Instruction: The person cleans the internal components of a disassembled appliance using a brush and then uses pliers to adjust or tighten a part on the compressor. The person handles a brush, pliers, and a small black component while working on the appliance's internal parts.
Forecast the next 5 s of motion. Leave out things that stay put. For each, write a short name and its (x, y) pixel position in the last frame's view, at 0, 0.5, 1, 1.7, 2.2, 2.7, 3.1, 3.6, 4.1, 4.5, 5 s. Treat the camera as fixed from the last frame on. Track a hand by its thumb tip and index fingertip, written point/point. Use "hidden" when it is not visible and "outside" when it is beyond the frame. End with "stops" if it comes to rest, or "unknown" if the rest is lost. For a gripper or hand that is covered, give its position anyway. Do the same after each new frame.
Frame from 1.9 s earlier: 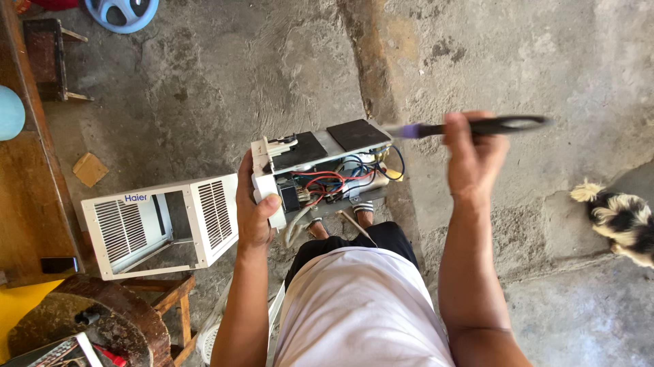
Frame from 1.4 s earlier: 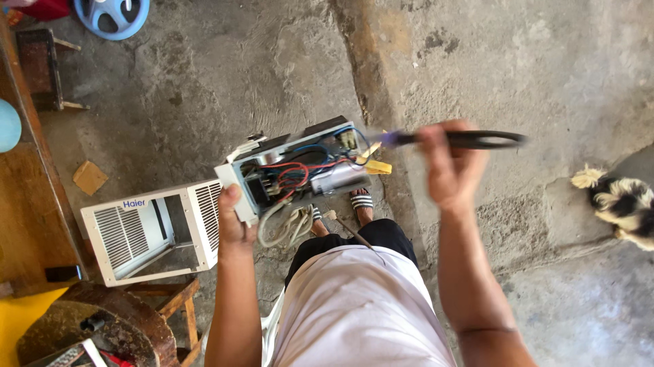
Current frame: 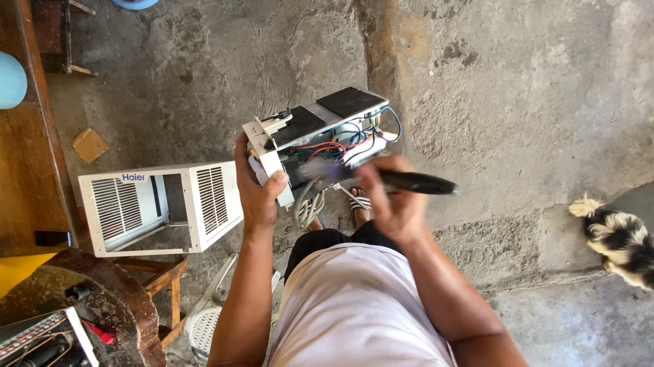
electrical control box with knobs and wires: (317, 138) (303, 133) (297, 127) (303, 135) (303, 140) (306, 147) (324, 164) (324, 161) (325, 160) (326, 163) (316, 176)
black-handled brush with purple collar: (380, 177) (416, 176) (402, 167) (358, 192) (420, 152) (441, 169) (376, 149) (387, 170) (370, 185) (355, 198) (490, 163)
left hand: (281, 176)/(248, 131) (289, 183)/(231, 133) (298, 178)/(224, 140) (307, 178)/(229, 142) (296, 179)/(230, 141) (319, 184)/(241, 147) (347, 198)/(289, 146) (346, 190)/(290, 143) (345, 190)/(289, 139) (344, 192)/(288, 142) (300, 204)/(250, 161)
right hand: (364, 172)/(371, 171) (393, 162)/(395, 164) (386, 161)/(385, 164) (350, 188)/(357, 186) (414, 139)/(408, 148) (426, 160)/(422, 165) (353, 159)/(354, 154) (368, 175)/(367, 168) (352, 185)/(356, 179) (330, 195)/(334, 185) (477, 154)/(473, 150)

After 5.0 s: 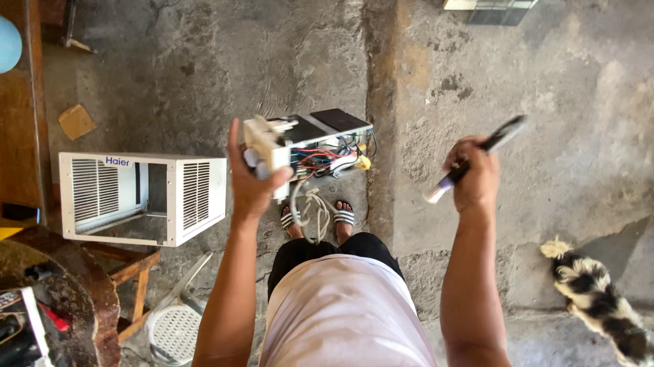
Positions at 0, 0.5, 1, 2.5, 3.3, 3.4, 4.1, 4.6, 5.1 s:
electrical control box with knobs and wires: (307, 148) (242, 144) (186, 179) (2, 206) outside outside outside (29, 165) (47, 156)
black-handled brush with purple collar: (475, 158) (368, 157) (327, 116) outside outside outside outside outside outside
left hand: (288, 173)/(238, 124) (170, 178)/(181, 135) (106, 257)/(117, 215) outside/(7, 245) outside/(8, 236) outside (25, 158)/(3, 186) (58, 158)/(49, 182) (71, 153)/(83, 180)
right hand: (464, 147)/(460, 143) (367, 128)/(356, 133) (306, 102)/(301, 98) outside outside outside outside outside outside

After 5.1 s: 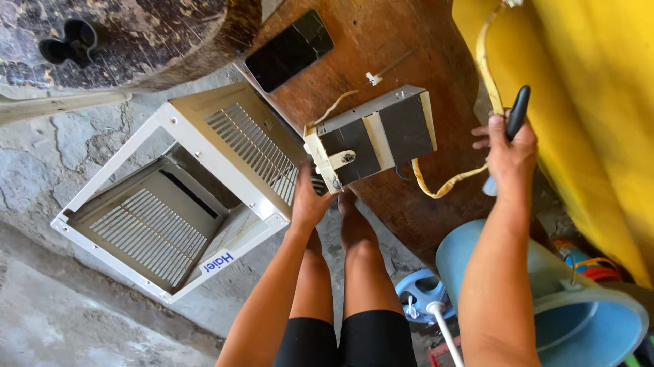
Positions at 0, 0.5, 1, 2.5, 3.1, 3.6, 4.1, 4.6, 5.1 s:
electrical control box with knobs and wires: (372, 138) (341, 111) (341, 111) (360, 116) (360, 146) stops
black-handled brush with purple collar: (508, 138) (469, 149) (342, 229) (439, 182) (443, 215) (340, 334) (246, 317) (259, 278) (251, 249)
flat grey metal cover plate: hidden hidden hidden hidden hidden hidden (157, 333) (157, 333) (238, 216)
left hand: (339, 189)/(307, 158) (326, 176)/(322, 182) (331, 173)/(335, 184) (372, 177)/(346, 120) (373, 199)/(355, 148) (301, 296)/(313, 297) (219, 350)/(230, 322) (254, 266)/(259, 263) (256, 247)/(258, 248)
right hand: (495, 112)/(496, 110) (475, 123)/(479, 121) (368, 201)/(348, 199) (435, 155)/(481, 153) (437, 194)/(475, 178) (329, 324)/(320, 310) (249, 327)/(242, 312) (290, 250)/(294, 245) (281, 217)/(288, 199)

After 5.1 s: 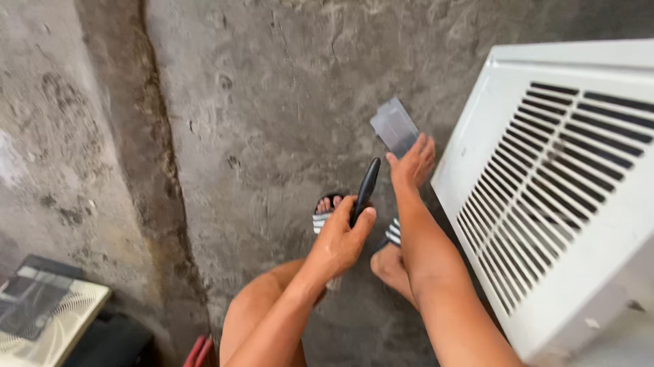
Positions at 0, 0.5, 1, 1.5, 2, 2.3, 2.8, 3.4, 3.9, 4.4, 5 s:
black-handled brush with purple collar: (356, 209) (327, 246) outside hidden hidden hidden hidden hidden hidden hidden hidden
flat grey metal cover plate: (396, 127) outside hidden hidden hidden hidden hidden hidden hidden hidden hidden
left hand: (371, 215)/(367, 215) (340, 250)/(336, 246) outside unknown
right hand: (389, 158)/(424, 137) (389, 200)/(389, 196) outside unknown

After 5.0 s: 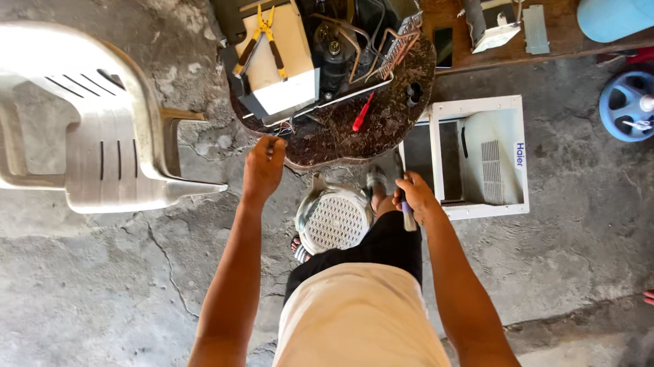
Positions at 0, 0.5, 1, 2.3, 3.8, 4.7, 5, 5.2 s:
black-handled brush with purple collar: (404, 192) (376, 148) (381, 150) (352, 129) (349, 120) (371, 125) (360, 105) (356, 105)
yellow and black pliers: (262, 39) (262, 39) (284, 62) (340, 148) (335, 152) stops
left hand: (280, 140)/(281, 142) (282, 52)/(243, 41) (282, 85)/(280, 73) (340, 159)/(333, 142) (310, 139)/(306, 131) stops
right hand: (396, 181)/(395, 180) (370, 138)/(373, 142) (377, 136)/(380, 140) (348, 126)/(349, 122) (345, 112)/(349, 112) (361, 109)/(363, 112) (351, 93)/(353, 95) (348, 94)/(351, 96)

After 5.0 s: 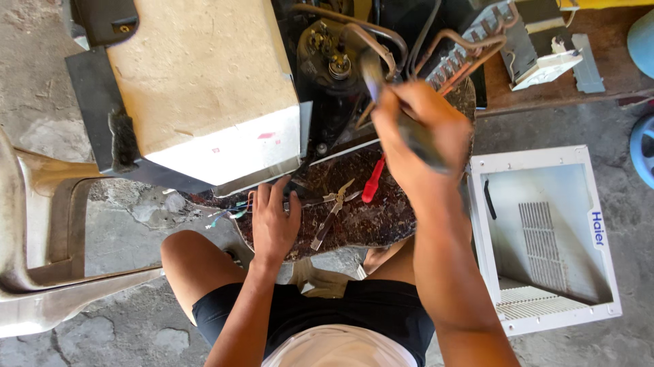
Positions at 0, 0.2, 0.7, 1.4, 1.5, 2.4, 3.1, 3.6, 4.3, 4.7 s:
black-handled brush with purple collar: (404, 117) (397, 116) (425, 139) (467, 98) (478, 109) (388, 155) (378, 166) (391, 126) (398, 145) (403, 147)
small black plastic component: (293, 189) (293, 189) (299, 197) (337, 95) (343, 116) (338, 149) (327, 162) (331, 168) (334, 174) (327, 171)
left hand: (293, 193)/(286, 176) (293, 193)/(287, 176) (300, 201)/(297, 188) (351, 101)/(345, 61) (354, 112)/(348, 79) (347, 148)/(346, 138) (338, 157)/(336, 145) (341, 164)/(340, 155) (348, 168)/(346, 160) (341, 171)/(332, 152)
right hand: (380, 89)/(385, 93) (376, 89)/(385, 94) (400, 115)/(403, 125) (440, 74)/(435, 84) (450, 86)/(440, 95) (378, 148)/(378, 148) (373, 153)/(378, 150) (383, 107)/(391, 103) (395, 133)/(396, 134) (397, 130)/(404, 128)

